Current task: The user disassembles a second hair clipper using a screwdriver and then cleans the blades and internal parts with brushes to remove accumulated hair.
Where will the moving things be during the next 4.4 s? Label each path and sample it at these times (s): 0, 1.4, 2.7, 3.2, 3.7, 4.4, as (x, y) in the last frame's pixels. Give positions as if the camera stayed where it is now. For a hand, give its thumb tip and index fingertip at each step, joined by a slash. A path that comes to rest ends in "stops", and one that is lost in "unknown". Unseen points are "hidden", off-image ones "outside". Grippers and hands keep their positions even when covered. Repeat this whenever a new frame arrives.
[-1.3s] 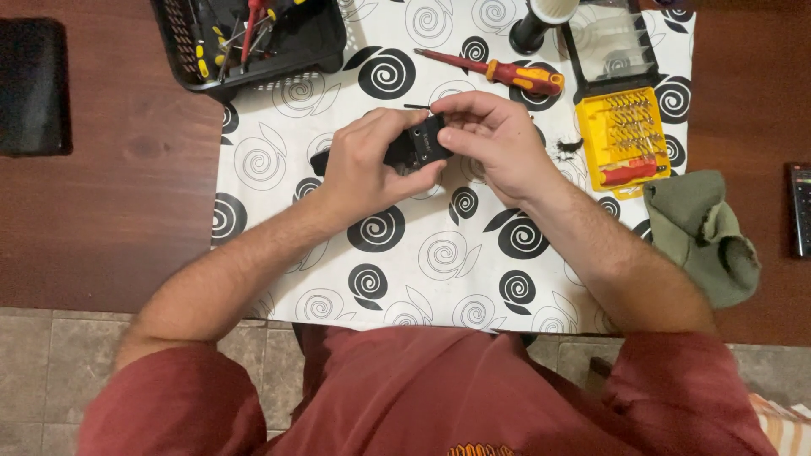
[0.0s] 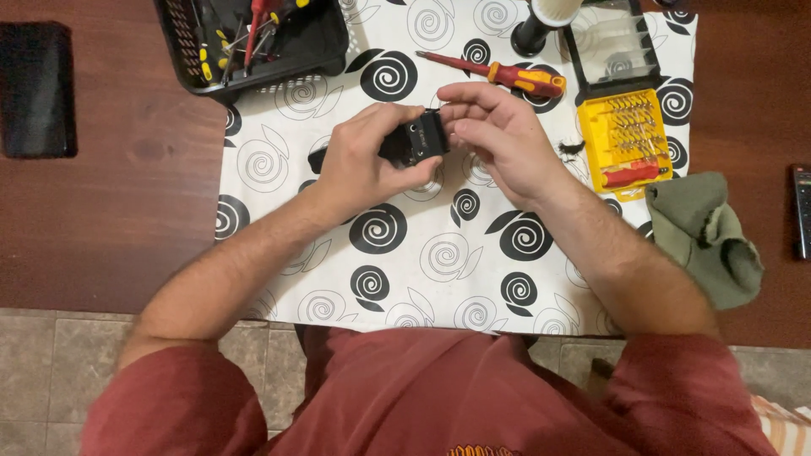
left hand: (443, 157)/(420, 114) (437, 158)/(419, 115) (433, 156)/(419, 117) (422, 156)/(417, 118) (428, 152)/(414, 117) (422, 156)/(414, 114)
right hand: (457, 126)/(443, 94) (442, 199)/(435, 197) (419, 143)/(419, 146) (419, 143)/(421, 135) (433, 146)/(429, 137) (430, 149)/(420, 139)

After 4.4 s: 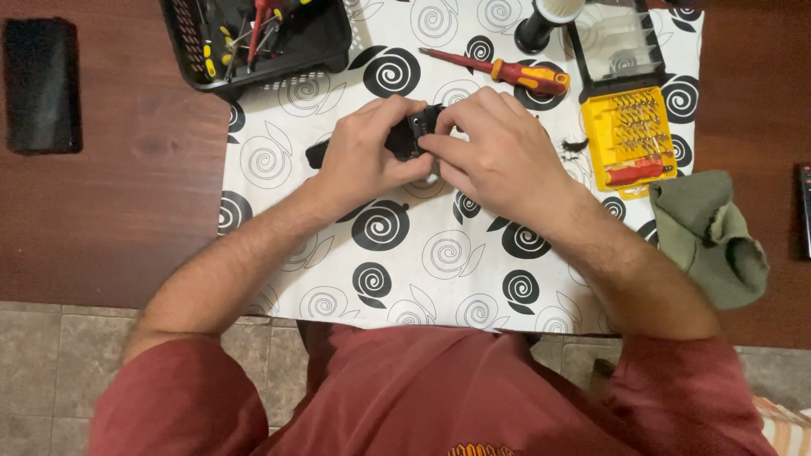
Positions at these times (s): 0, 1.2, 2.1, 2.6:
right hand: (434, 149)/(425, 138) (427, 212)/(419, 216) (425, 126)/(423, 125) (421, 124)/(422, 125)

